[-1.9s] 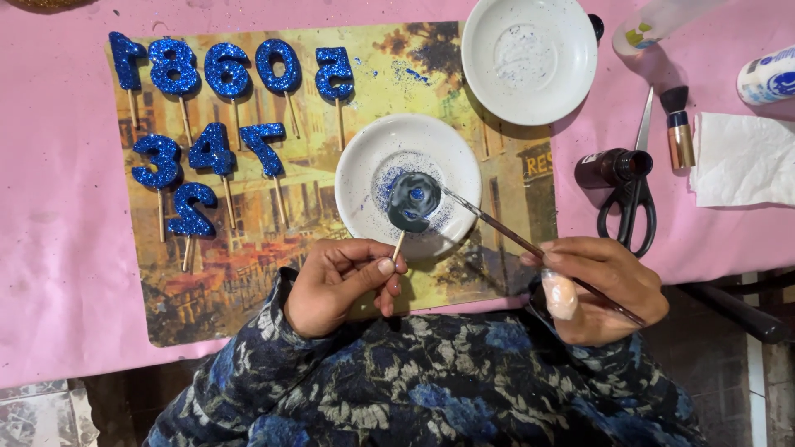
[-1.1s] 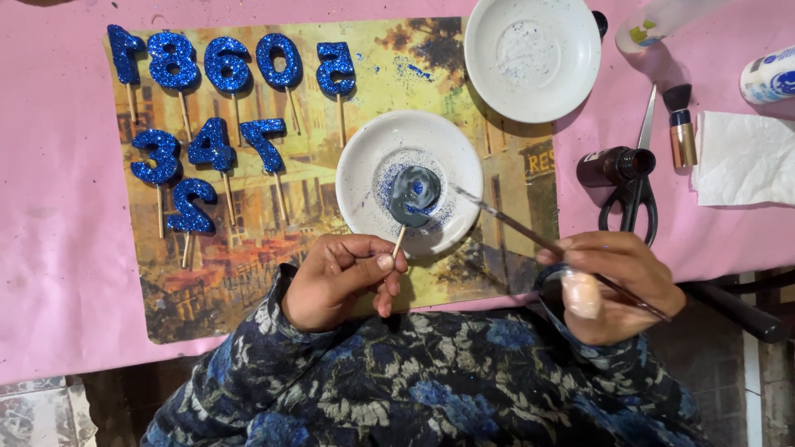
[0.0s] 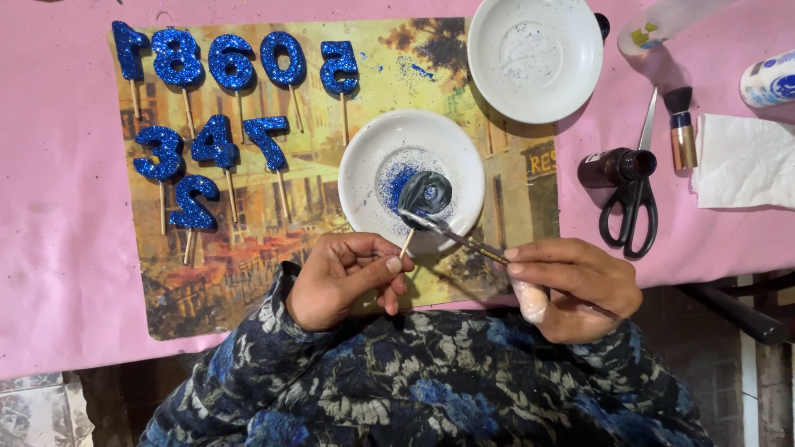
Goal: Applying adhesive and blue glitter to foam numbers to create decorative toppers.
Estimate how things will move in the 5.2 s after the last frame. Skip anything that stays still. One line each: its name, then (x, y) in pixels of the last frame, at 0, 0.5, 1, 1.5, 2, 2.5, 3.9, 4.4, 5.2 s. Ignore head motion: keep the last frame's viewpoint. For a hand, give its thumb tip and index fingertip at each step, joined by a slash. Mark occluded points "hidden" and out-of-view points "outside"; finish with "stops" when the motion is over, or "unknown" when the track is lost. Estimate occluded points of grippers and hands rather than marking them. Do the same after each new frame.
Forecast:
thin brown paintbrush: (507, 260) (535, 266) (571, 142) (566, 107) (600, 147) (534, 274) (515, 262) (533, 267) (532, 263)
right hand: (518, 283)/(513, 271) (573, 311)/(560, 271) (569, 149)/(569, 138) (561, 127)/(560, 101) (621, 180)/(627, 166) (555, 327)/(565, 280) (526, 300)/(525, 285) (549, 316)/(555, 278) (551, 312)/(558, 265)

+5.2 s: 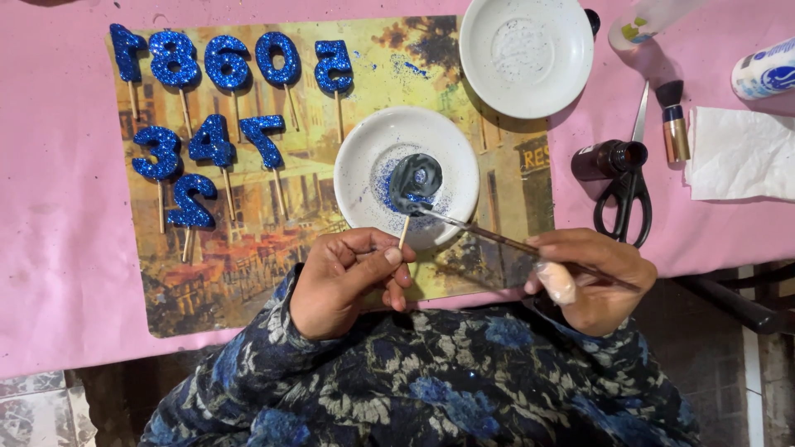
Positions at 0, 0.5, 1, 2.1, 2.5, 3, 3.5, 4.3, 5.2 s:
foam number 9 on a stick: (415, 185) (420, 186) (420, 188) (420, 187) (421, 188) (427, 197) (431, 200) (428, 199) (412, 192)
thin brown paintbrush: (527, 248) (542, 240) (545, 241) (544, 248) (551, 247) (547, 251) (544, 250) hidden (525, 114)
right hand: (547, 296)/(552, 249) (564, 279)/(568, 233) (565, 280)/(567, 235) (562, 294)/(568, 240) (570, 292)/(579, 242) (567, 296)/(571, 243) (564, 297)/(565, 242) (574, 295)/(592, 252) (622, 208)/(702, 203)

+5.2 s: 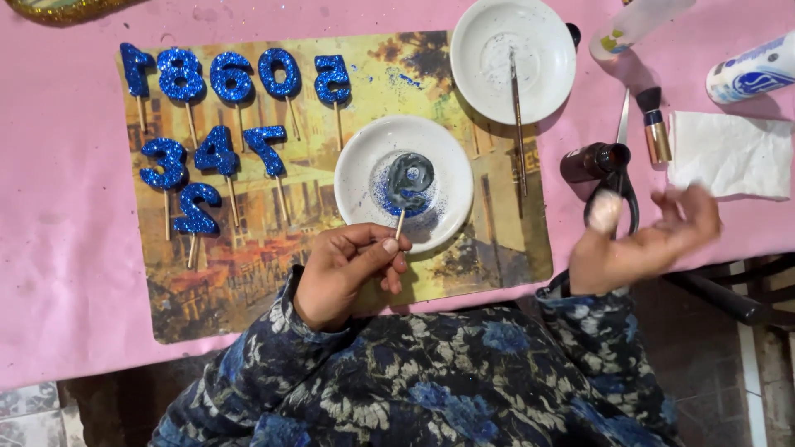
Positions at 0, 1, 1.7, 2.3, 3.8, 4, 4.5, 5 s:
brown glitter bottle: (593, 163) (497, 176) (474, 178) (474, 178) (484, 164) (485, 163) (477, 165) (463, 178)
right hand: (605, 191)/(677, 183) (498, 181)/(536, 151) (472, 198)/(484, 139) (477, 197)/(477, 146) (489, 191)/(488, 136) (487, 193)/(487, 137) (479, 197)/(479, 134) (467, 205)/(466, 143)

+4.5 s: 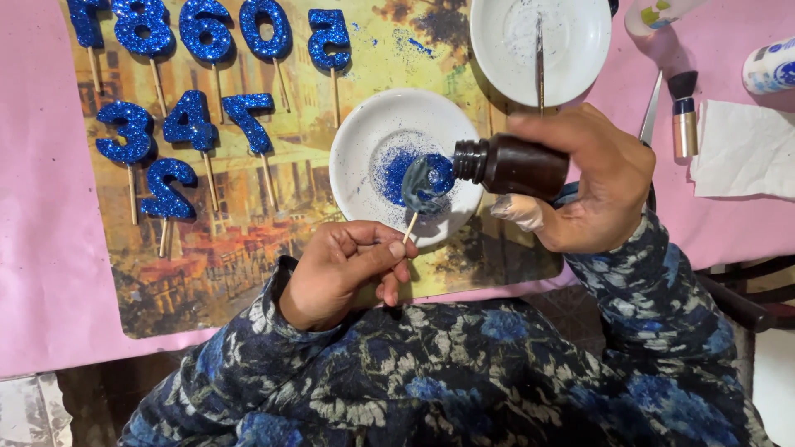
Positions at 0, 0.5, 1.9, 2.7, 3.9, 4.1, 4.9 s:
brown glitter bottle: (515, 166) (499, 180) (493, 189) (505, 194) (513, 189) (518, 195) (488, 205)
right hand: (515, 204)/(518, 126) (501, 212)/(504, 138) (496, 209)/(509, 143) (504, 224)/(510, 155) (512, 214)/(524, 151) (511, 229)/(533, 149) (486, 227)/(490, 167)

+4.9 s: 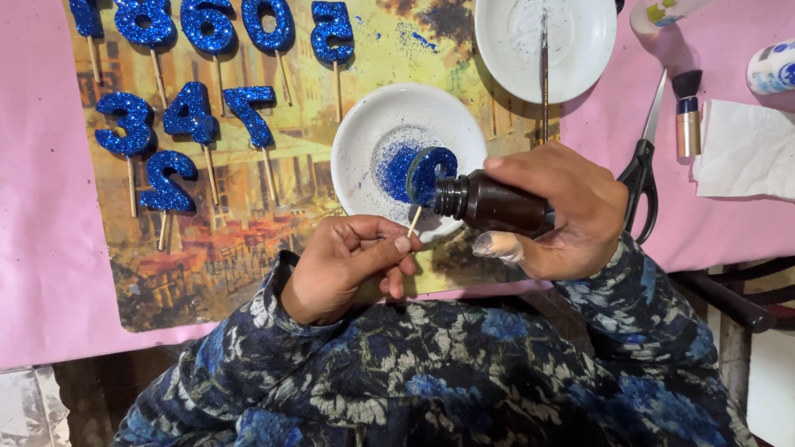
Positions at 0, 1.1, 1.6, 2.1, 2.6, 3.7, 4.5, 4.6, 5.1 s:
foam number 9 on a stick: (430, 178) (430, 176) (429, 175) (427, 175) (428, 175) (430, 187) (421, 234) (407, 238) (421, 209)
brown glitter bottle: (496, 205) (509, 208) (502, 212) (512, 206) (513, 206) (505, 231) (554, 245) (553, 257) (481, 271)
left hand: (408, 244)/(419, 247) (408, 243)/(422, 248) (406, 242)/(423, 249) (406, 240)/(421, 248) (406, 241)/(422, 248) (421, 258)/(434, 249) (428, 268)/(433, 249) (425, 265)/(429, 248) (431, 252)/(434, 247)
right hand: (492, 227)/(499, 167) (509, 239)/(518, 170) (499, 240)/(501, 175) (513, 240)/(523, 165) (509, 237)/(518, 173) (514, 266)/(524, 190) (520, 284)/(587, 216) (520, 288)/(583, 229) (470, 301)/(549, 277)

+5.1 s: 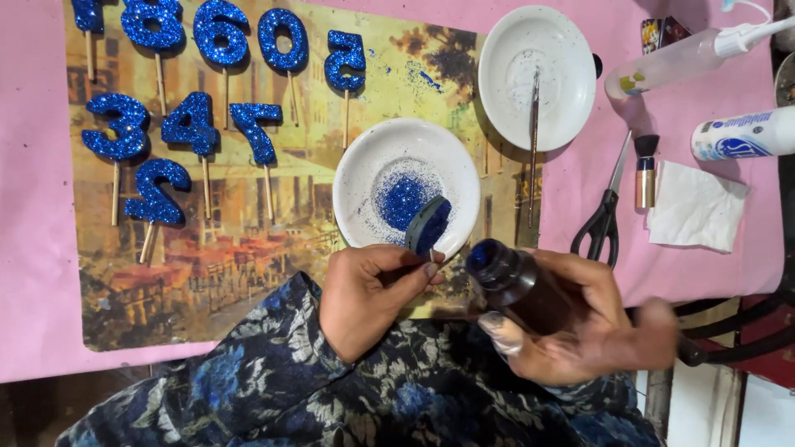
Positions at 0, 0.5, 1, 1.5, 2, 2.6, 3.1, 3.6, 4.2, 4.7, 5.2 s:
foam number 9 on a stick: (427, 227) (432, 225) (437, 225) (437, 227) (439, 233) (438, 227) (443, 221) (442, 220) (444, 224) (449, 230) (447, 230)
brown glitter bottle: (522, 288) (511, 281) (500, 280) (529, 279) (526, 271) (521, 268) (524, 276) (518, 274) (541, 272) (535, 267) (525, 256)
left hand: (437, 270)/(439, 265) (440, 273)/(445, 263) (443, 273)/(450, 261) (443, 275)/(449, 263) (444, 275)/(442, 274) (445, 276)/(447, 262) (439, 278)/(450, 263) (441, 279)/(447, 264) (443, 281)/(448, 269) (446, 286)/(452, 275) (449, 291)/(453, 278)
right hand: (501, 317)/(603, 294) (492, 330)/(537, 256) (494, 331)/(533, 261) (512, 332)/(545, 257) (515, 319)/(572, 246) (513, 321)/(566, 245) (500, 314)/(537, 258) (509, 322)/(550, 250) (536, 295)/(602, 258) (518, 313)/(571, 241) (512, 294)/(554, 229)

